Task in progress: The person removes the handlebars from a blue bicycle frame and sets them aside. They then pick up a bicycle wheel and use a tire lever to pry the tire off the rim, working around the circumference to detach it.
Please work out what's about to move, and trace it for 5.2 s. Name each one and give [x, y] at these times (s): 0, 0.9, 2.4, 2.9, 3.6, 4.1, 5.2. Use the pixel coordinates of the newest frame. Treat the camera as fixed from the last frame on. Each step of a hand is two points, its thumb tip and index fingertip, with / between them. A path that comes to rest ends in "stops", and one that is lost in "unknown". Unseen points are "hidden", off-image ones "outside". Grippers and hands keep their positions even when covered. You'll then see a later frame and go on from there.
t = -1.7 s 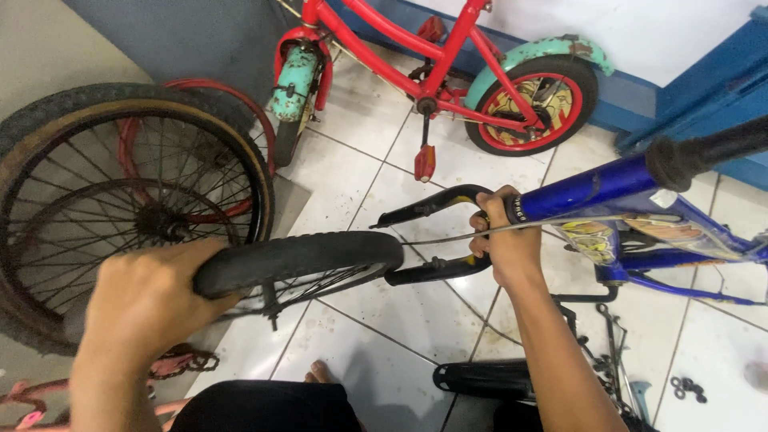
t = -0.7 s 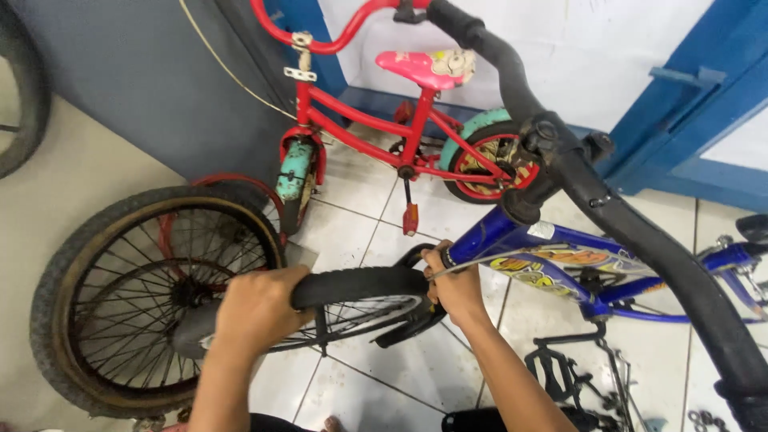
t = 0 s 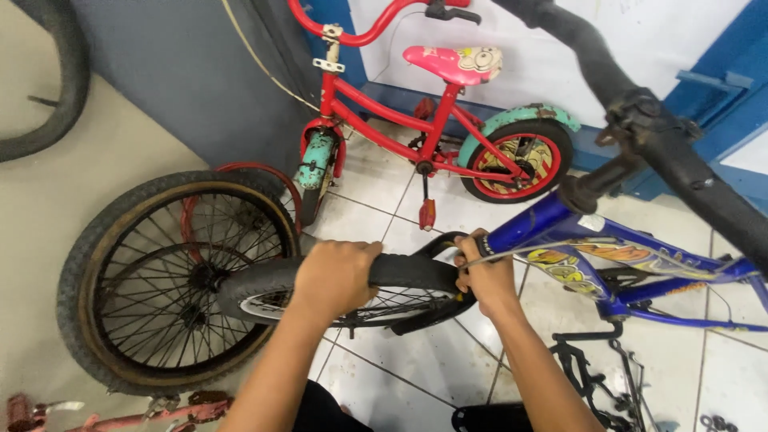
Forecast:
bicycle wheel with black tire and silver rim: [360, 292] [344, 288] [342, 282] [342, 284] [338, 280] [340, 284] [344, 282]
blue bicycle frame with black fork and handlebars: [574, 240] [566, 238] [560, 234] [549, 224] [556, 225] [552, 228] [529, 216]
left hand: [372, 289]/[378, 251] [385, 285]/[382, 259] [388, 282]/[387, 252] [386, 277]/[382, 247] [392, 281]/[389, 248] [361, 283]/[352, 247] [372, 287]/[351, 256]
right hand: [456, 237]/[463, 247] [465, 230]/[477, 241] [455, 233]/[469, 243] [454, 218]/[465, 230] [455, 224]/[465, 238] [453, 228]/[464, 243] [449, 215]/[466, 232]

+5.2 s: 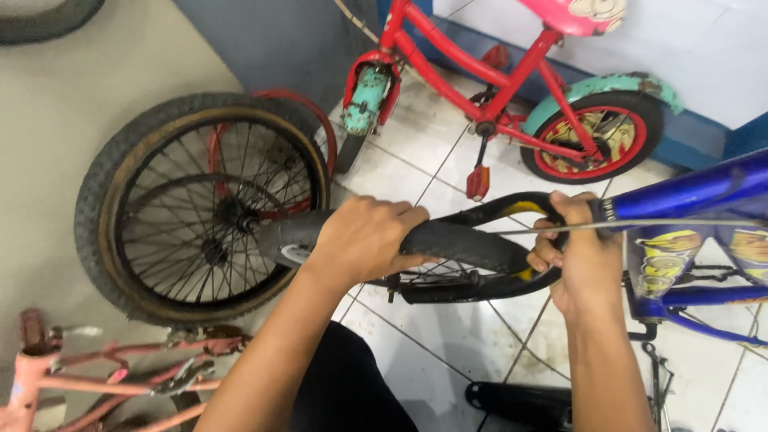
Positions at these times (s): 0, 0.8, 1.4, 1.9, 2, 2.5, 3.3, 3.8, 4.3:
blue bicycle frame with black fork and handlebars: [672, 216] [665, 249] [675, 252] [675, 257] [677, 260] [680, 262] [659, 244] [656, 232] [666, 241]
left hand: [435, 263]/[412, 224] [451, 257]/[427, 219] [441, 261]/[431, 221] [448, 260]/[426, 221] [449, 261]/[425, 221] [442, 265]/[419, 227] [436, 272]/[417, 235] [448, 268]/[420, 227] [448, 254]/[419, 219]
right hand: [551, 196]/[572, 221] [568, 216]/[591, 244] [557, 224]/[577, 245] [563, 222]/[579, 250] [565, 219]/[577, 248] [568, 224]/[585, 251] [565, 206]/[579, 238] [555, 199]/[570, 227] [564, 200]/[580, 233]

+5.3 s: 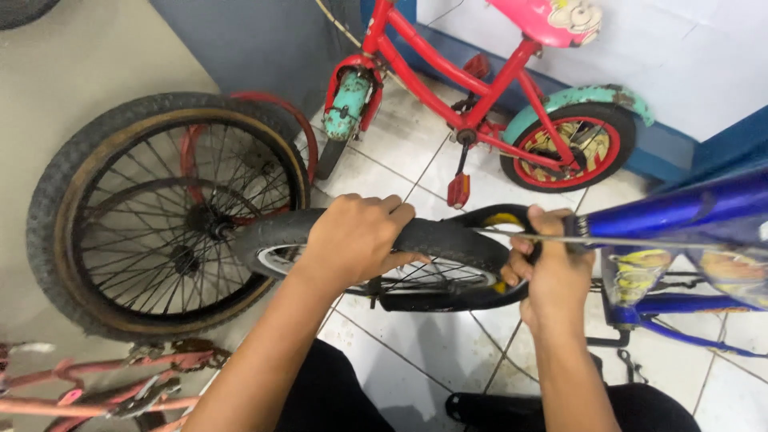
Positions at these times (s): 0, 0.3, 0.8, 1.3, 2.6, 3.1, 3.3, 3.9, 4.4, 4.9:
bicycle wheel with black tire and silver rim: [378, 254] [379, 256] [387, 267] [390, 268] [389, 255] [399, 252] [397, 253] [390, 259] [393, 266] [398, 262]
blue bicycle frame with black fork and handlebars: [654, 234] [664, 227] [691, 245] [696, 245] [676, 229] [676, 233] [690, 238] [747, 267] outside outside
left hand: [417, 262]/[404, 221] [416, 263]/[406, 218] [415, 270]/[406, 228] [425, 273]/[414, 225] [446, 268]/[412, 202] [451, 270]/[387, 226] [454, 277]/[402, 213] [516, 334]/[538, 215] [510, 338]/[525, 217] [487, 328]/[495, 212]
right hand: [532, 204]/[537, 225] [535, 199]/[540, 224] [580, 263]/[572, 196] [633, 241]/[556, 212] [646, 252]/[573, 220] [659, 256]/[589, 224] [662, 262]/[589, 229] [640, 259]/[575, 221] [688, 219]/outside [700, 182]/[737, 207]

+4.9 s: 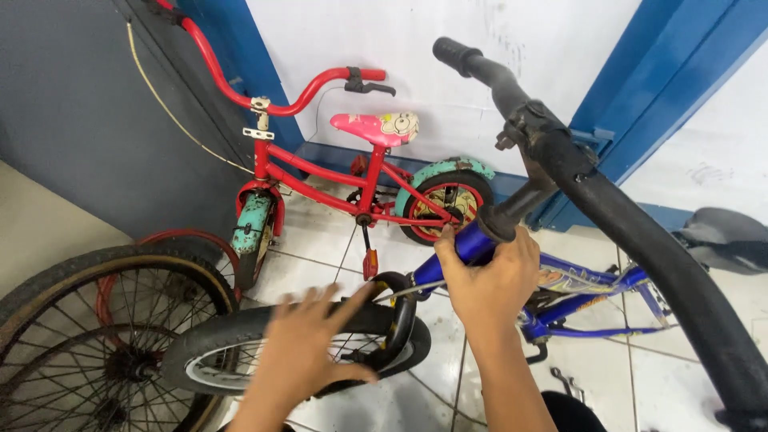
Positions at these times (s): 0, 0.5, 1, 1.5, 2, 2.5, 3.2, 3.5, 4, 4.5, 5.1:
bicycle wheel with black tire and silver rim: [288, 346] [298, 349] [292, 358] [302, 355] [298, 360] [297, 357] [294, 349] [294, 349] [294, 349] [298, 340] [291, 350]
blue bicycle frame with black fork and handlebars: [528, 258] [518, 255] [509, 260] [500, 279] [495, 285] [494, 282] [488, 283] [501, 280] [491, 275] [479, 280] [438, 303]
left hand: [378, 382]/[360, 281] [369, 332]/[319, 313] [369, 338]/[324, 309] [372, 342]/[322, 318] [359, 342]/[329, 314] [388, 316]/[388, 307] [363, 243]/[351, 228] [378, 292]/[388, 290] [381, 305]/[380, 296] [342, 324]/[320, 294] [260, 353]/[234, 331]
right hand: [449, 230]/[472, 242] [470, 221]/[484, 225] [477, 229]/[498, 231] [436, 303]/[483, 311] [405, 308]/[409, 286] [411, 312]/[407, 292] [406, 313]/[408, 292] [413, 316]/[415, 289] [404, 311]/[405, 289] [404, 306]/[407, 284] [395, 308]/[405, 308]

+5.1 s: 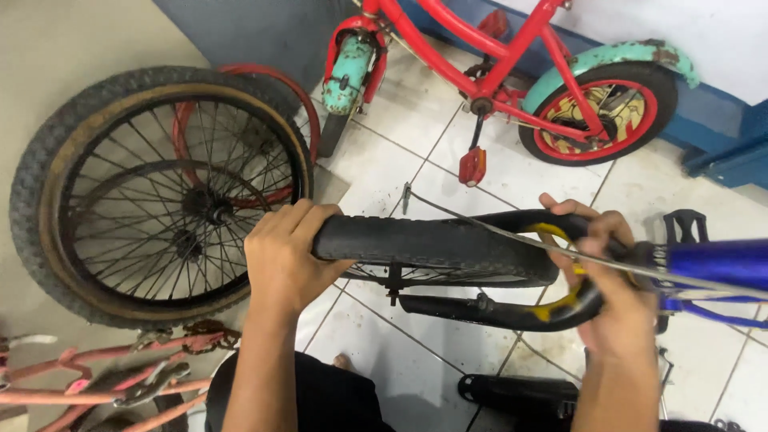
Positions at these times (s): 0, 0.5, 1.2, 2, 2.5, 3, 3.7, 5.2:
bicycle wheel with black tire and silver rim: [402, 252] [391, 242] [404, 247] [421, 246] [411, 249] [402, 227] [401, 231] [397, 247]
blue bicycle frame with black fork and handlebars: [684, 266] [663, 263] [686, 258] [704, 273] [682, 278] [674, 262] [674, 261] [680, 256]
left hand: [362, 243]/[340, 210] [370, 241]/[340, 216] [380, 232]/[351, 220] [417, 235]/[392, 222] [415, 227]/[398, 225] [388, 187]/[378, 196] [386, 183]/[375, 196] [383, 197]/[372, 211]
right hand: [587, 249]/[603, 252] [604, 235]/[600, 256] [600, 230]/[601, 251] [640, 248]/[640, 268] [628, 253]/[633, 274] [612, 242]/[622, 269] [608, 235]/[611, 260] [599, 231]/[607, 254]

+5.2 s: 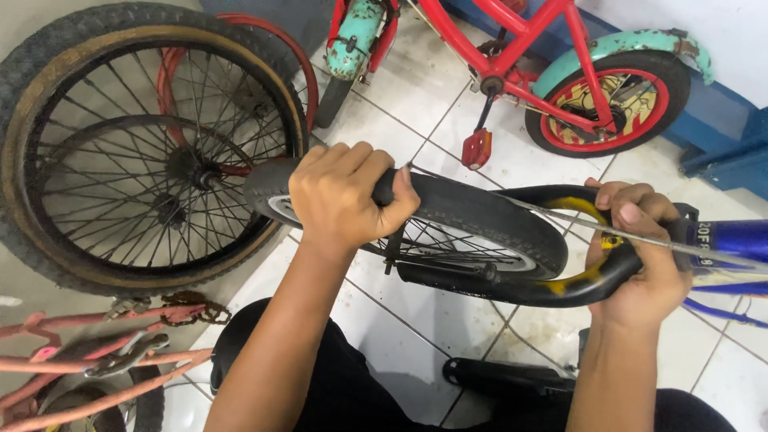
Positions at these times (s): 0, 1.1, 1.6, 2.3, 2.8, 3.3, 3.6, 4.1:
bicycle wheel with black tire and silver rim: [410, 223] [444, 234] [468, 234] [448, 218] [455, 233] [450, 201] [443, 202] [447, 218]
blue bicycle frame with black fork and handlebars: [714, 246] outside outside outside outside outside [753, 229] [759, 243]
left hand: [397, 167]/[383, 183] [452, 182]/[429, 183] [508, 193]/[473, 156] [461, 234]/[410, 173] [502, 259]/[431, 205] [480, 206]/[414, 162] [476, 213]/[407, 172] [482, 240]/[420, 188]
right hand: [627, 216]/[632, 242] [646, 205]/[647, 234] [665, 205]/[668, 232] [662, 209]/[669, 240] [699, 208]/[697, 237] [657, 200]/[665, 228] [659, 200]/[668, 230] [662, 215]/[668, 244]

